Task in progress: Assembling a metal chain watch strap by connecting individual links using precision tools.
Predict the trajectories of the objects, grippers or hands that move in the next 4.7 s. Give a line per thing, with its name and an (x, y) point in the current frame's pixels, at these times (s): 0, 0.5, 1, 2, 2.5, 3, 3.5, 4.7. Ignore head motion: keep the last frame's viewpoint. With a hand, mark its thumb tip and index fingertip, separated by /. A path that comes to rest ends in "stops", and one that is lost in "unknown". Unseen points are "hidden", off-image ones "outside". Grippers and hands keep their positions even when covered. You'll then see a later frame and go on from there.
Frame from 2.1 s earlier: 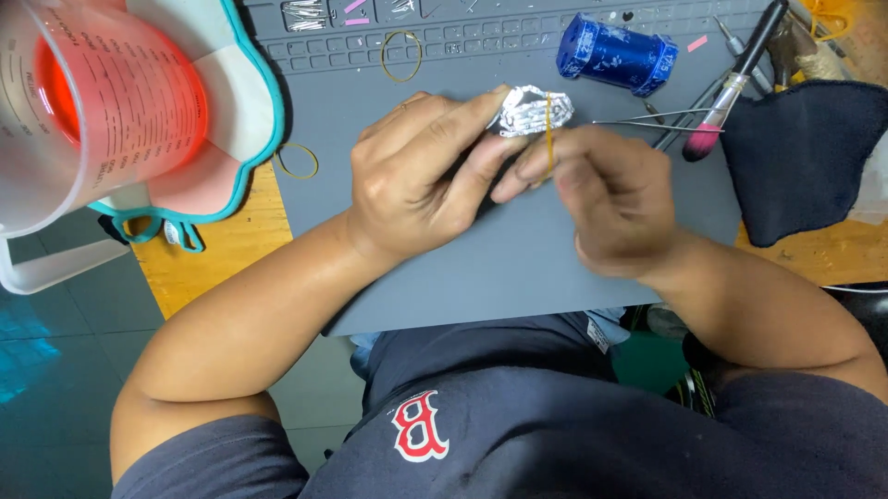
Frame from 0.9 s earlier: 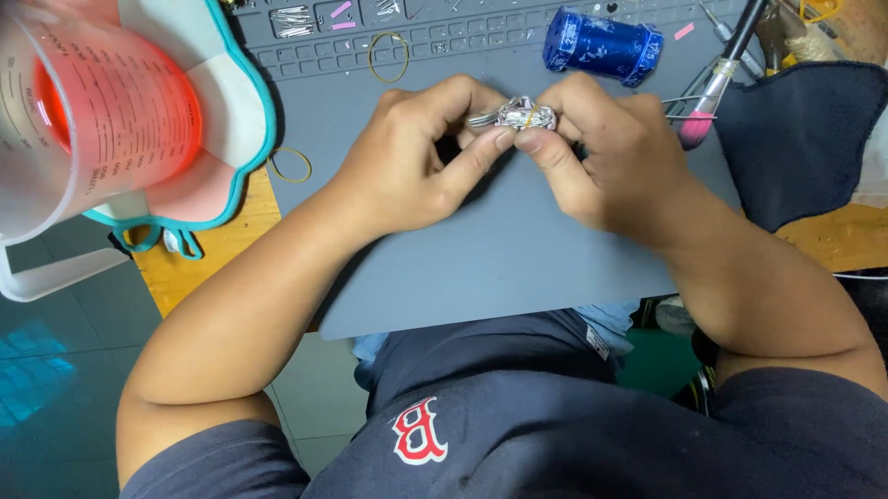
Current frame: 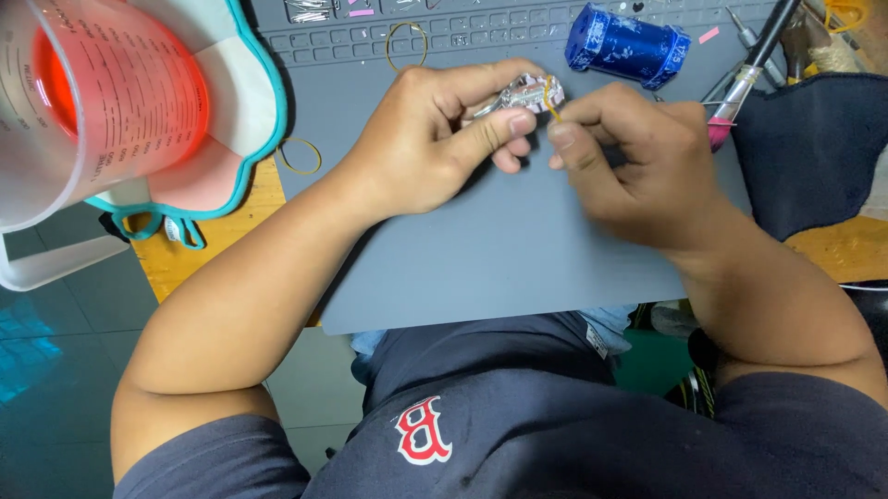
silver metal watch strap: (524, 96) (536, 115) (527, 110) (503, 47) (520, 67) (547, 156) (532, 87) (525, 90)
yellow rubber band: (551, 105) (531, 146) (540, 123) (526, 87) (536, 103) (562, 154) (560, 109) (535, 126)
left hand: (528, 120)/(552, 98) (527, 135)/(553, 57) (527, 126)/(548, 97) (495, 72)/(525, 37) (508, 92)/(550, 72) (527, 161)/(572, 155) (528, 105)/(558, 84) (527, 106)/(553, 77)
right hand: (560, 130)/(558, 132) (542, 169)/(541, 186) (552, 154)/(537, 153) (554, 143)/(541, 120) (605, 171)/(595, 193) (641, 122)/(632, 147) (633, 106)/(617, 129) (571, 200)/(562, 220)

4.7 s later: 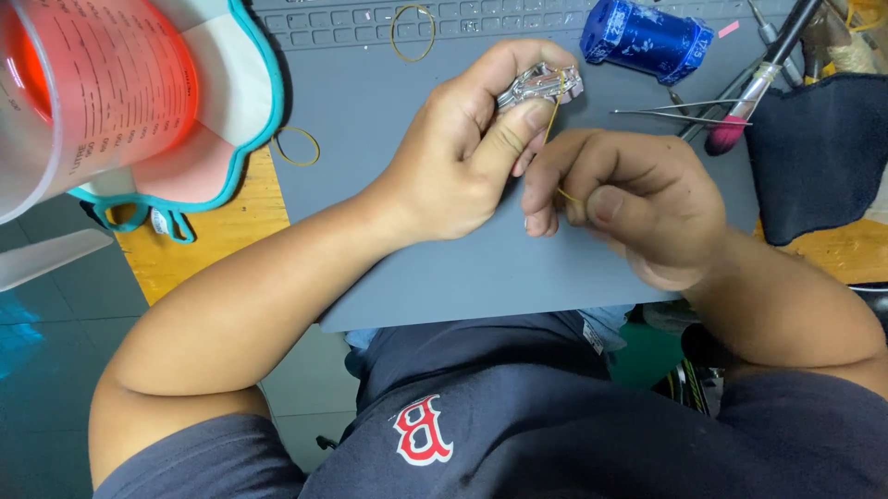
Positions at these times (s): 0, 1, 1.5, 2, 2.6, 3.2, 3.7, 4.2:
silver metal watch strap: (542, 86) (525, 84) (537, 113) (549, 112) (541, 84) (541, 58) (543, 66) (555, 129)
yellow rubber band: (552, 125) (564, 120) (569, 142) (533, 163) (555, 110) (578, 92) (568, 106) (590, 131)
left hand: (545, 103)/(572, 72) (524, 103)/(548, 61) (523, 129)/(551, 82) (535, 128)/(566, 87) (544, 104)/(577, 88) (528, 79)/(574, 65) (535, 83)/(561, 76) (545, 141)/(573, 149)
right hand: (590, 205)/(576, 225) (651, 156)/(642, 181) (624, 185)/(614, 209) (538, 230)/(555, 234) (576, 141)/(561, 135) (626, 93)/(644, 141) (589, 127)/(598, 167) (610, 97)/(643, 134)

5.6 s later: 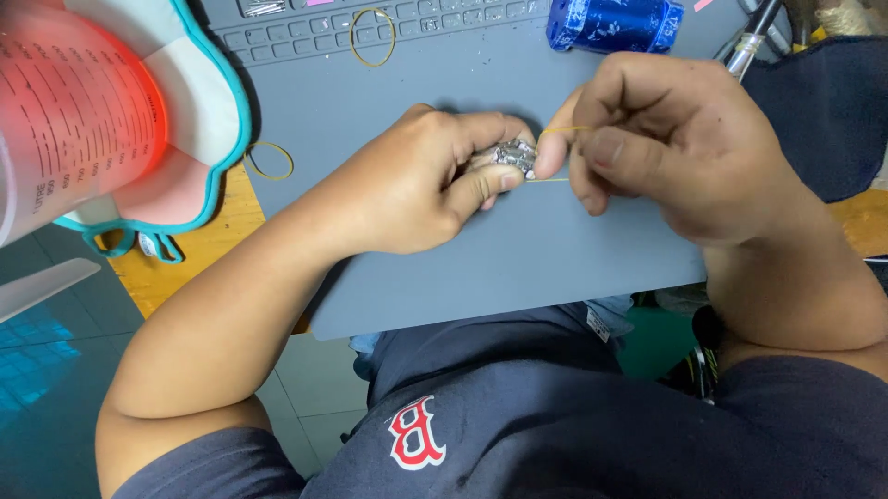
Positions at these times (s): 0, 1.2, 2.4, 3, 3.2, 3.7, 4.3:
silver metal watch strap: (508, 157) (499, 124) (488, 94) (515, 182) (522, 215) (501, 114) (486, 102)
yellow rubber band: (552, 134) (556, 128) (513, 116) (543, 184) (550, 220) (528, 123) (510, 123)
left hand: (515, 172)/(523, 175) (488, 135)/(532, 134) (494, 105)/(522, 107) (502, 189)/(543, 193) (517, 232)/(550, 226) (506, 131)/(513, 121) (476, 116)/(490, 76)
right hand: (587, 139)/(589, 154) (573, 112)/(599, 142) (524, 152)/(514, 137) (564, 172)/(598, 136) (566, 176)/(601, 134) (572, 157)/(602, 148) (533, 184)/(539, 199)

